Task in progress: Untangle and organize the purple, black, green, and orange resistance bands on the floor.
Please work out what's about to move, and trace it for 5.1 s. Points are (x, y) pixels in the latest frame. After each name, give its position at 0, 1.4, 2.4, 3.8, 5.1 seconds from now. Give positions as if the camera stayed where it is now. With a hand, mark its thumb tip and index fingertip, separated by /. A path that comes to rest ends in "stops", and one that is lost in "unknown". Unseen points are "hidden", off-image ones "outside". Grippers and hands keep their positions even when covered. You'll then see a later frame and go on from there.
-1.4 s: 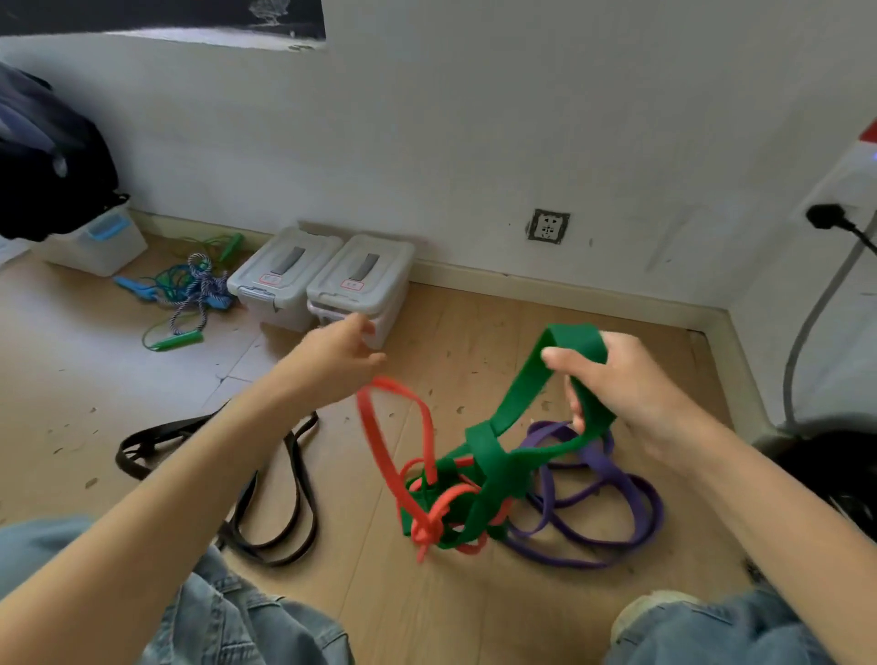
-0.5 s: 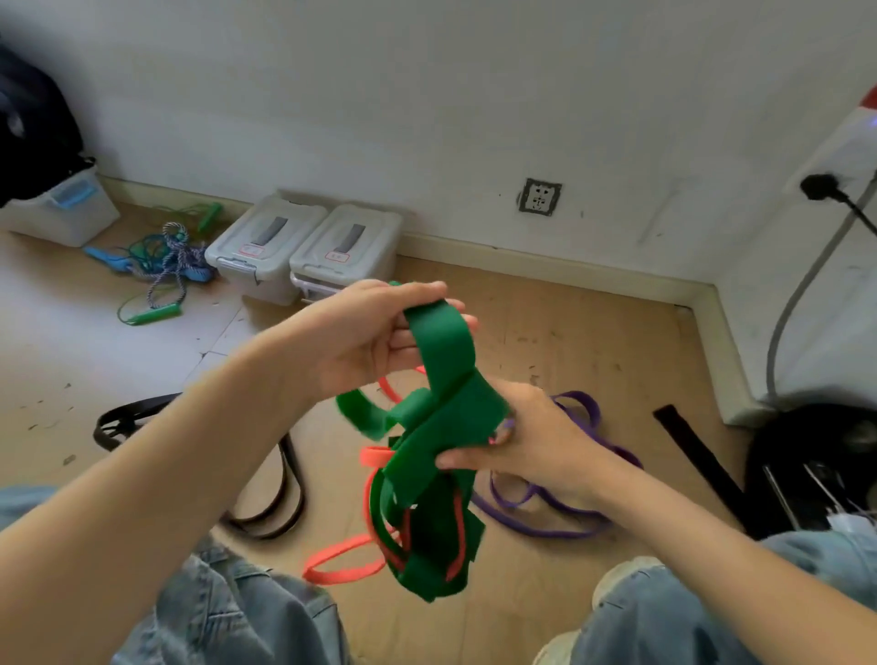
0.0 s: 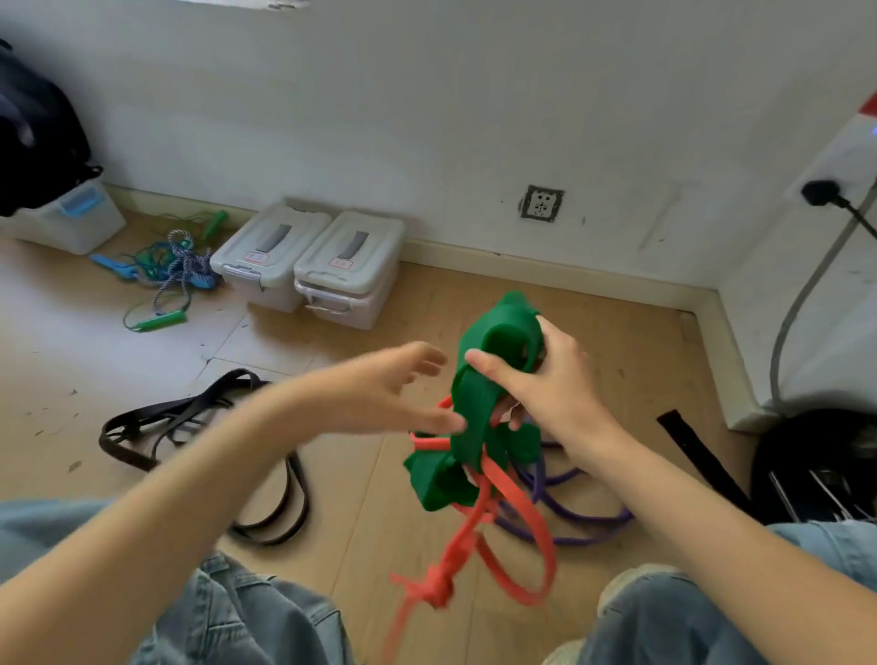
green resistance band: (480, 391) (404, 395) (453, 374) (486, 392) (399, 398)
orange resistance band: (473, 535) (421, 476) (379, 537) (483, 455) (351, 469)
left hand: (467, 423)/(448, 377) (409, 264)/(415, 245) (483, 383)/(501, 388) (510, 426)/(498, 387) (416, 239)/(421, 242)
right hand: (467, 349)/(498, 340) (428, 389)/(418, 354) (529, 283)/(519, 255) (466, 359)/(497, 363) (431, 442)/(420, 387)

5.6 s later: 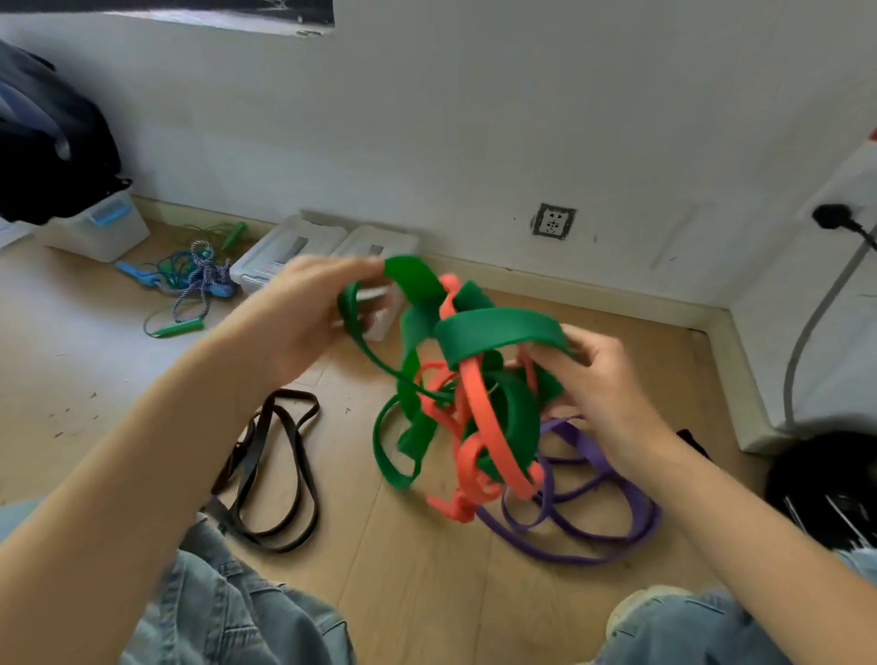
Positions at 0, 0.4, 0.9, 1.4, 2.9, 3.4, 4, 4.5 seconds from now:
green resistance band: (466, 350) (528, 435) (523, 431) (471, 374) (504, 395) (483, 398) (551, 361) (447, 444)
orange resistance band: (477, 425) (507, 518) (489, 499) (421, 428) (499, 454) (449, 425) (523, 320) (441, 471)
left hand: (390, 260)/(402, 270) (525, 446)/(534, 344) (520, 481)/(540, 357) (468, 322)/(460, 340) (526, 421)/(511, 362) (487, 334)/(472, 325) (510, 463)/(500, 390) (502, 404)/(475, 378)
right hand: (506, 351)/(509, 346) (540, 334)/(537, 373) (568, 310)/(558, 383) (550, 310)/(552, 373) (516, 344)/(509, 303) (546, 318)/(554, 285) (574, 297)/(543, 309) (527, 397)/(531, 352)

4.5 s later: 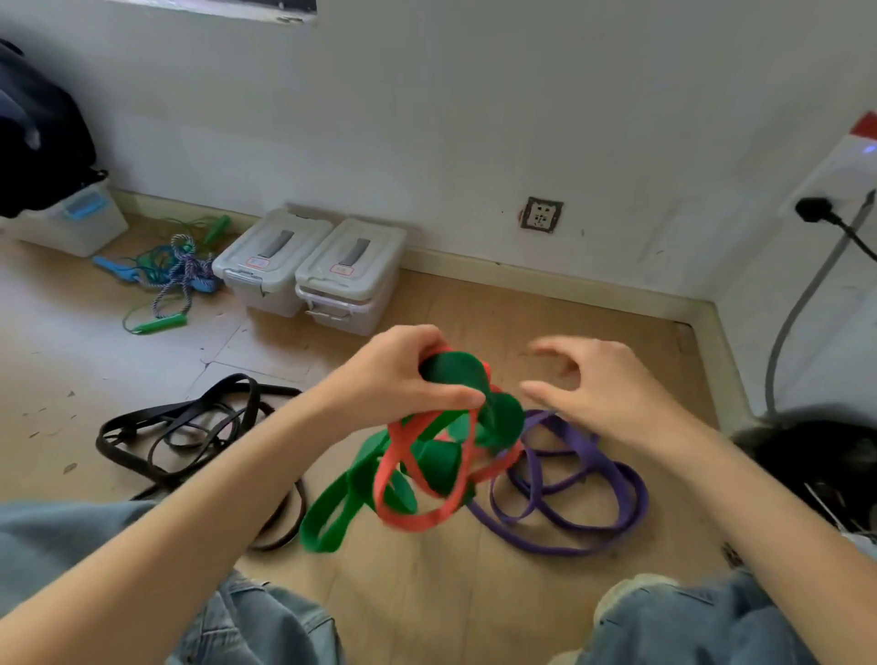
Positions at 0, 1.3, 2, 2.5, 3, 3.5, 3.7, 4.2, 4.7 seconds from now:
green resistance band: (432, 439) (502, 460) (493, 417) (426, 396) (471, 393) (473, 419) (469, 422) (532, 413) (500, 426)
orange resistance band: (425, 466) (399, 519) (472, 499) (382, 515) (506, 442) (452, 447) (449, 429) (514, 399) (487, 399)
left hand: (487, 398)/(460, 371) (432, 274)/(439, 298) (489, 365)/(488, 391) (443, 234)/(464, 275) (477, 341)/(453, 345) (502, 319)/(509, 338) (453, 298)/(452, 333) (551, 437)/(523, 391) (539, 397)/(521, 367)
right hand: (512, 390)/(517, 345) (535, 375)/(524, 393) (586, 265)/(550, 273) (447, 395)/(453, 362) (513, 315)/(522, 341) (480, 380)/(458, 377) (502, 353)/(502, 356) (541, 306)/(537, 321) (596, 256)/(583, 275)

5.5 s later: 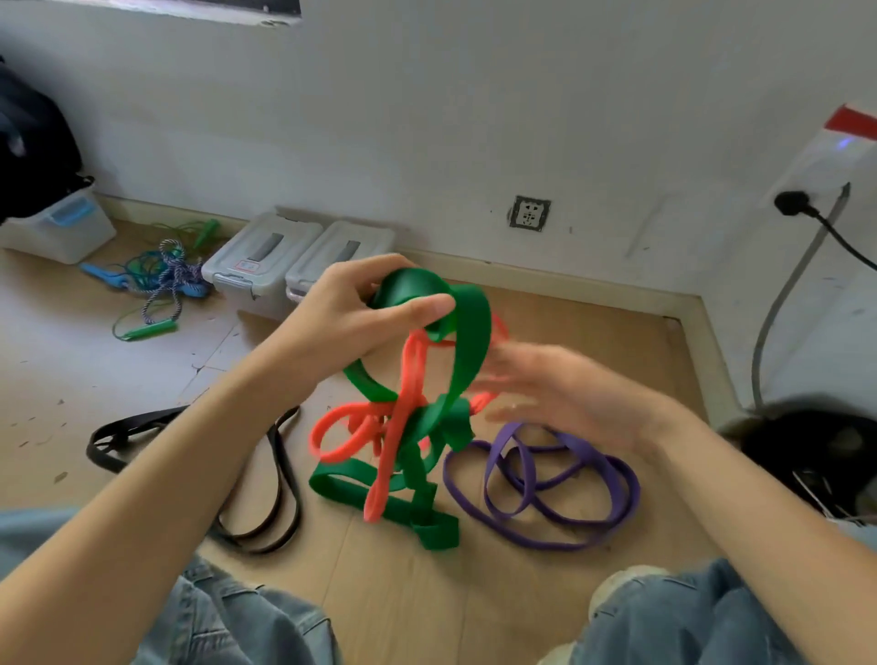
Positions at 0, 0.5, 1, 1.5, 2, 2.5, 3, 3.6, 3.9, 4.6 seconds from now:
green resistance band: (432, 411) (387, 426) (467, 386) (438, 437) (482, 431) (458, 428) (397, 467) (399, 489) (407, 551) (407, 551)
orange resistance band: (391, 418) (373, 484) (474, 412) (466, 406) (452, 404) (440, 399) (501, 411) (540, 400) (518, 443) (533, 449)
left hand: (455, 299)/(446, 301) (456, 275)/(439, 298) (501, 438)/(468, 392) (414, 434)/(413, 371) (407, 357)/(406, 301) (470, 339)/(476, 334) (365, 339)/(362, 326) (383, 403)/(400, 381) (432, 417)/(456, 358) (506, 506)/(507, 518)
right hand: (486, 358)/(452, 356) (400, 479)/(387, 453) (499, 334)/(523, 339) (514, 339)/(533, 317) (510, 319)/(527, 313) (493, 319)/(485, 310) (528, 315)/(519, 298) (560, 298)/(550, 284) (484, 349)/(463, 345) (506, 338)/(509, 341)

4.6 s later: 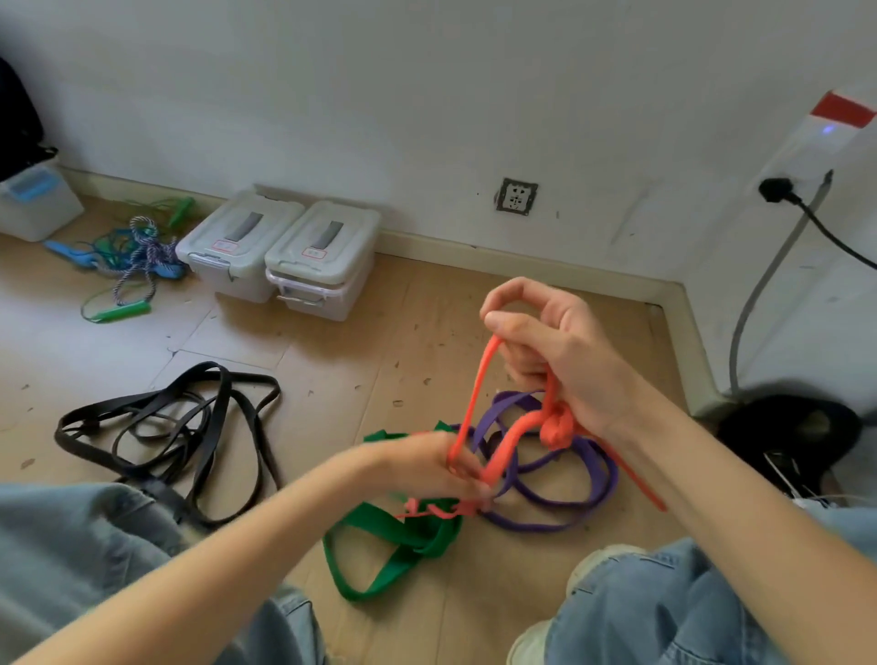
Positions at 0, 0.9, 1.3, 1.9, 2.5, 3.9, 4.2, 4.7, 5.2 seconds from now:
green resistance band: (397, 532) (397, 532) (367, 530) (449, 513) (463, 553) (419, 398) (380, 437) (417, 435) (418, 401)
orange resistance band: (514, 432) (452, 396) (402, 370) (467, 397) (480, 434) (401, 342) (370, 340) (386, 445) (434, 452)
left hand: (487, 490)/(487, 501) (470, 471)/(485, 449) (447, 274)/(461, 293) (465, 437)/(474, 428) (427, 438)/(434, 436) (391, 241)/(429, 277) (351, 200)/(376, 235) (429, 366)/(393, 354) (439, 343)/(433, 342)
right hand: (487, 319)/(490, 322) (496, 265)/(477, 277) (417, 422)/(394, 391) (515, 250)/(497, 271) (533, 254)/(516, 268) (452, 356)/(455, 331) (456, 415)/(443, 377) (460, 350)/(447, 345) (479, 303)/(470, 293)

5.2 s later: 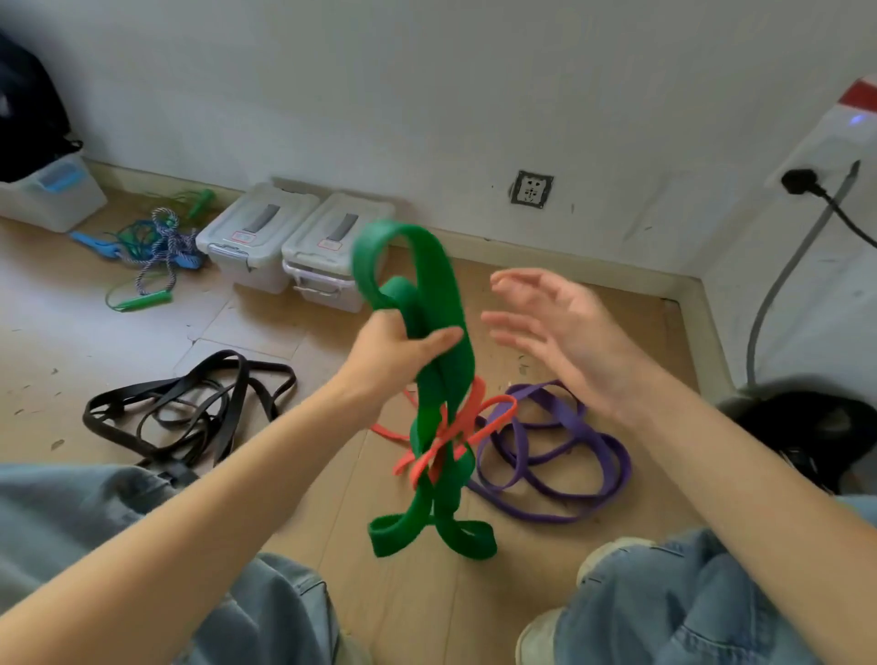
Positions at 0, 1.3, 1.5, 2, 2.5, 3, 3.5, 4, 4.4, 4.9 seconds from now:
green resistance band: (436, 384) (457, 406) (428, 410) (460, 424) (426, 322) (476, 378) (464, 354) (420, 349) (473, 389) (440, 391)
orange resistance band: (452, 432) (407, 517) (412, 497) (394, 479) (394, 479) (394, 479) (435, 487) (441, 450) (443, 376) (433, 403)
left hand: (455, 330)/(449, 330) (488, 424)/(486, 437) (443, 258)/(463, 284) (465, 365)/(451, 274) (446, 231)/(452, 252) (487, 420)/(498, 408) (494, 418)/(493, 397) (441, 233)/(460, 267) (477, 377)/(477, 370) (421, 366)/(433, 341)
right hand: (497, 289)/(488, 280) (479, 281)/(465, 283) (463, 389)/(443, 363) (454, 331)/(451, 336) (463, 381)/(434, 317) (525, 250)/(508, 265) (535, 236)/(478, 260) (447, 369)/(448, 368) (495, 304)/(493, 292) (462, 354)/(453, 353)

